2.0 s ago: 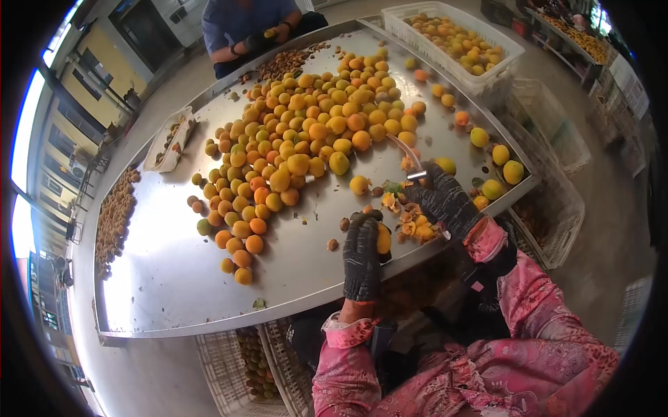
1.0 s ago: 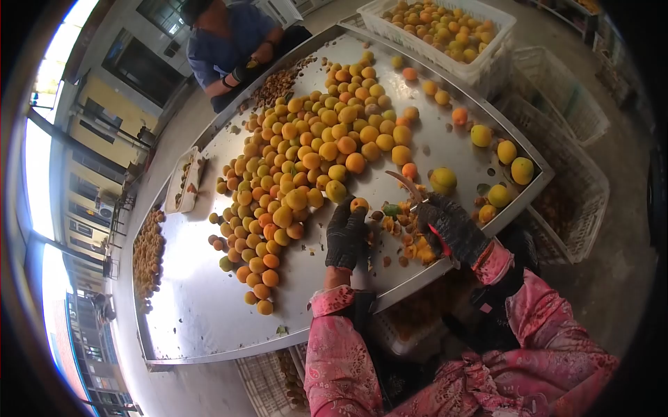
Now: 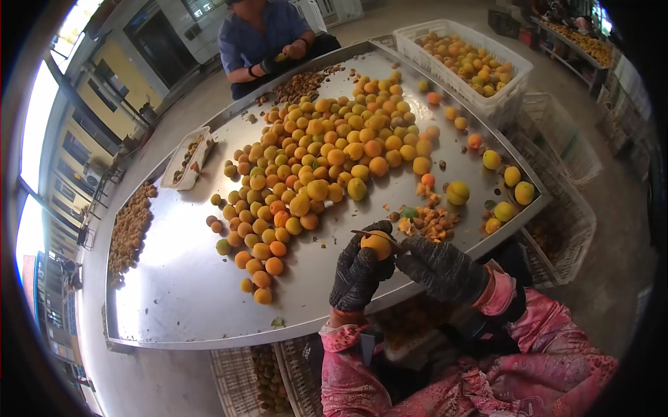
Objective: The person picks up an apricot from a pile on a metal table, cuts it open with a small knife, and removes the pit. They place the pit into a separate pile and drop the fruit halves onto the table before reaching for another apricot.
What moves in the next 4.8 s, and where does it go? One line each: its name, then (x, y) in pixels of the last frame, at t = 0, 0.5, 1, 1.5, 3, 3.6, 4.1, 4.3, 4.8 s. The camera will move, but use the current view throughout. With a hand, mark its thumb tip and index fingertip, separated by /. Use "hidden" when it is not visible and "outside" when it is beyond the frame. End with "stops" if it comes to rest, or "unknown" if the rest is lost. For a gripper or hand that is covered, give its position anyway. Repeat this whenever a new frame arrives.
small curved knife: (392, 243) (387, 236) (383, 232) (371, 237) (377, 238) (381, 238) (384, 224) (385, 226) (406, 253)
yellow apricot: (376, 246) (368, 235) (367, 232) (357, 233) (369, 234) (368, 235) (389, 249) (390, 249) (357, 239)
left hand: (368, 251)/(384, 227) (371, 235)/(376, 219) (373, 242)/(370, 231) (342, 235)/(365, 229) (371, 237)/(374, 235) (367, 235)/(377, 233) (393, 263)/(388, 246) (392, 264)/(384, 238) (339, 233)/(364, 228)
right hand: (417, 271)/(398, 257) (404, 265)/(393, 250) (395, 262)/(388, 238) (383, 263)/(378, 238) (394, 271)/(384, 252) (394, 267)/(386, 248) (393, 270)/(383, 231) (389, 269)/(385, 233) (399, 294)/(402, 261)

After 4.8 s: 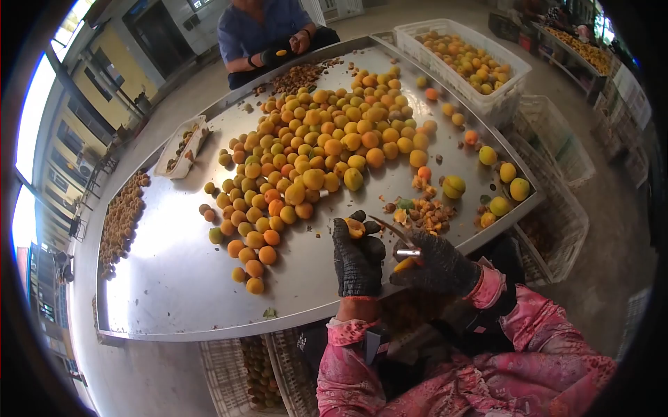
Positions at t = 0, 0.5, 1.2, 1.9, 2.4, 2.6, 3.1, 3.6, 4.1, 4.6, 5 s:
small curved knife: (405, 241) (464, 187) (402, 215) (426, 180) (381, 222) (392, 205) (387, 237) (411, 209) (420, 202) (421, 201) (411, 199)
yellow apricot: (355, 227) (376, 232) (385, 237) (380, 232) (370, 233) (365, 233) (380, 231) hidden hidden hidden hidden
orange apricot: (255, 269) (255, 269) (255, 269) (255, 269) (255, 269) (255, 269) (255, 269) (255, 269) (278, 252) (308, 230) (337, 208)
left hand: (336, 220)/(361, 216) (359, 220)/(386, 218) (367, 226)/(384, 228) (360, 223)/(385, 222) (351, 221)/(373, 224) (346, 221)/(374, 222) (385, 245)/(375, 226) (405, 260)/(395, 241) (277, 208)/(269, 208) (279, 255)/(258, 243) (352, 220)/(335, 200)
right hand: (397, 282)/(400, 249) (443, 208)/(437, 197) (428, 163)/(426, 158) (403, 185)/(394, 170) (378, 240)/(375, 226) (389, 220)/(386, 208) (388, 248)/(384, 234) (416, 227)/(418, 207) (430, 217)/(426, 212) (427, 213)/(425, 213) (420, 221)/(414, 211)

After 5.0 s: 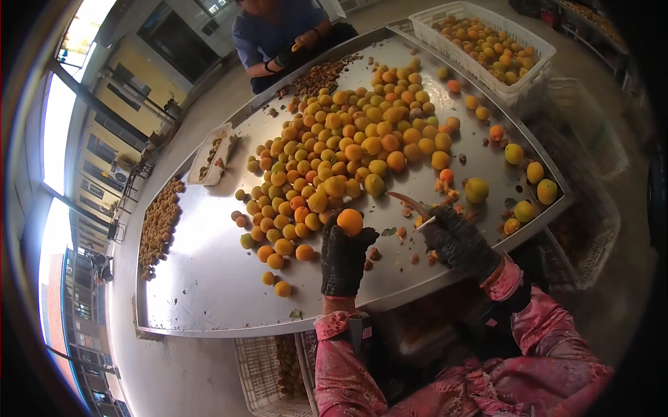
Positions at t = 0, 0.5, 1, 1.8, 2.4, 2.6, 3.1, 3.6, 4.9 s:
small curved knife: (423, 213) (393, 232) (388, 233) (377, 231) (381, 234) (381, 238) (393, 224) (402, 222) (455, 176)
orange apricot: (350, 222) (365, 228) (364, 237) (365, 242) (366, 240) (363, 244) (377, 257) (375, 253) (399, 256)
left hand: (365, 234)/(349, 213) (371, 235)/(375, 219) (368, 237)/(371, 222) (374, 239)/(377, 228) (366, 238)/(383, 237) (369, 239)/(378, 234) (387, 248)/(396, 251) (367, 239)/(385, 237) (392, 239)/(409, 242)
right hand: (431, 236)/(426, 225) (404, 262)/(400, 244) (411, 254)/(389, 241) (407, 263)/(389, 246) (405, 269)/(392, 249) (391, 274)/(379, 258) (392, 267)/(388, 232) (385, 258)/(391, 228) (425, 189)/(417, 178)

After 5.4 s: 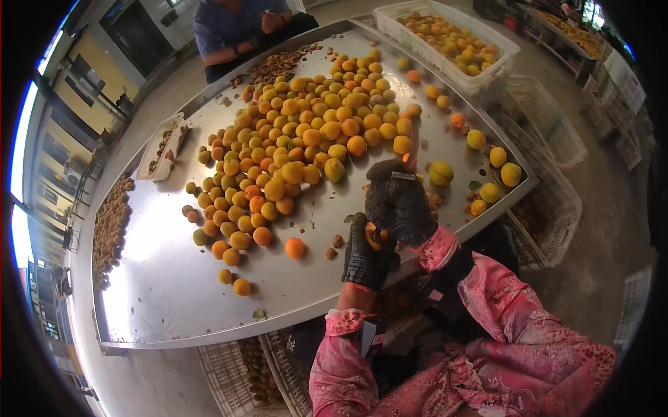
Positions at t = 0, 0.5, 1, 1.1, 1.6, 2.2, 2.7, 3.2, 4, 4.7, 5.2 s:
small curved knife: (410, 167) (373, 195) (381, 204) (383, 204) (397, 219) (442, 192) (450, 193) (453, 195) (398, 231) (394, 229) (386, 232)
orange apricot: (375, 236) (356, 229) (361, 228) (370, 223) (406, 261) (410, 248) (418, 241) hidden hidden hidden hidden
red-orange apricot: (295, 248) (295, 248) (295, 248) (295, 248) (295, 248) (295, 248) (295, 248) (315, 242) (366, 224) (380, 237) (365, 227)
left hand: (377, 217)/(379, 214) (331, 219)/(362, 213) (338, 222)/(363, 206) (350, 223)/(365, 208) (393, 262)/(394, 256) (406, 247)/(394, 235) (418, 238)/(411, 229) (318, 230)/(291, 218) (362, 234)/(362, 210) (384, 247)/(376, 232) (367, 235)/(371, 219)
right hand: (377, 183)/(370, 173) (367, 216)/(367, 205) (375, 230)/(378, 221) (369, 232)/(372, 228) (395, 250)/(398, 239) (440, 214)/(437, 200) (444, 214)/(440, 203) (449, 215)/(444, 205) (405, 259)/(397, 242) (415, 257)/(396, 240) (396, 266)/(384, 241)

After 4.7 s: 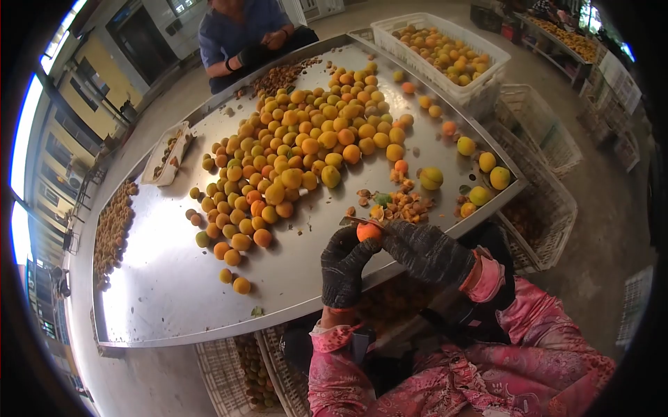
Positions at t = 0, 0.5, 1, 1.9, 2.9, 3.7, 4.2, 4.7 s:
small curved knife: (382, 226) (374, 228) (376, 227) (382, 220) (408, 213) (435, 176) (373, 228) (365, 225)
red-orange apricot: (368, 232) (354, 222) (363, 228) (371, 242) (371, 238) (370, 235) (360, 231) hidden
left hand: (373, 242)/(366, 229) (356, 230)/(361, 217) (347, 226)/(358, 216) (379, 245)/(378, 237) (355, 228)/(370, 214) (350, 226)/(375, 219) (342, 225)/(365, 222) (355, 225)/(368, 226)
right hand: (402, 252)/(384, 236) (384, 260)/(372, 236) (388, 253)/(377, 236) (381, 257)/(370, 215) (395, 238)/(389, 218) (417, 185)/(409, 182) (372, 239)/(364, 220) (368, 250)/(359, 231)

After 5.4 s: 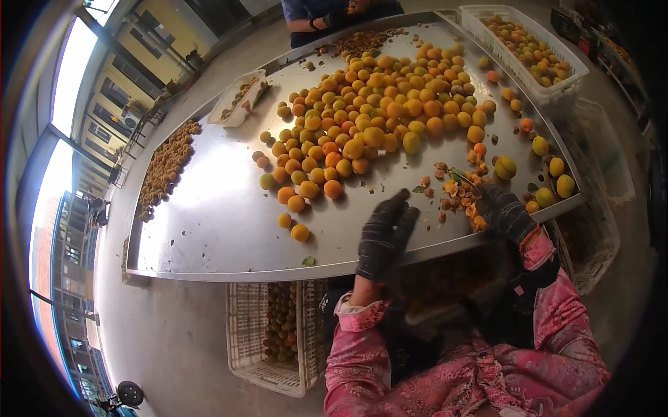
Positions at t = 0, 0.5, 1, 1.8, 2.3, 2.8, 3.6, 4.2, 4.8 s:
small curved knife: (473, 186) (471, 182) (456, 198) (458, 200) (448, 195) (445, 190) (442, 187) (436, 190) (432, 192)
yellow apricot: (301, 232) (330, 205) (430, 189) (445, 197) (433, 187) (436, 188) (432, 185) (429, 183) (426, 183)
left hand: (413, 213)/(406, 194) (328, 207)/(324, 197) (427, 198)/(425, 177) (435, 198)/(442, 184) (437, 198)/(441, 186) (430, 189)/(436, 185) (427, 188)/(432, 183) (420, 186)/(431, 191) (420, 184)/(433, 194)
right hand: (478, 204)/(477, 186) (473, 199)/(470, 184) (466, 226)/(461, 206) (462, 235)/(451, 214) (453, 230)/(441, 210) (455, 227)/(446, 206) (452, 218)/(441, 195) (444, 218)/(441, 195) (441, 217)/(437, 201)

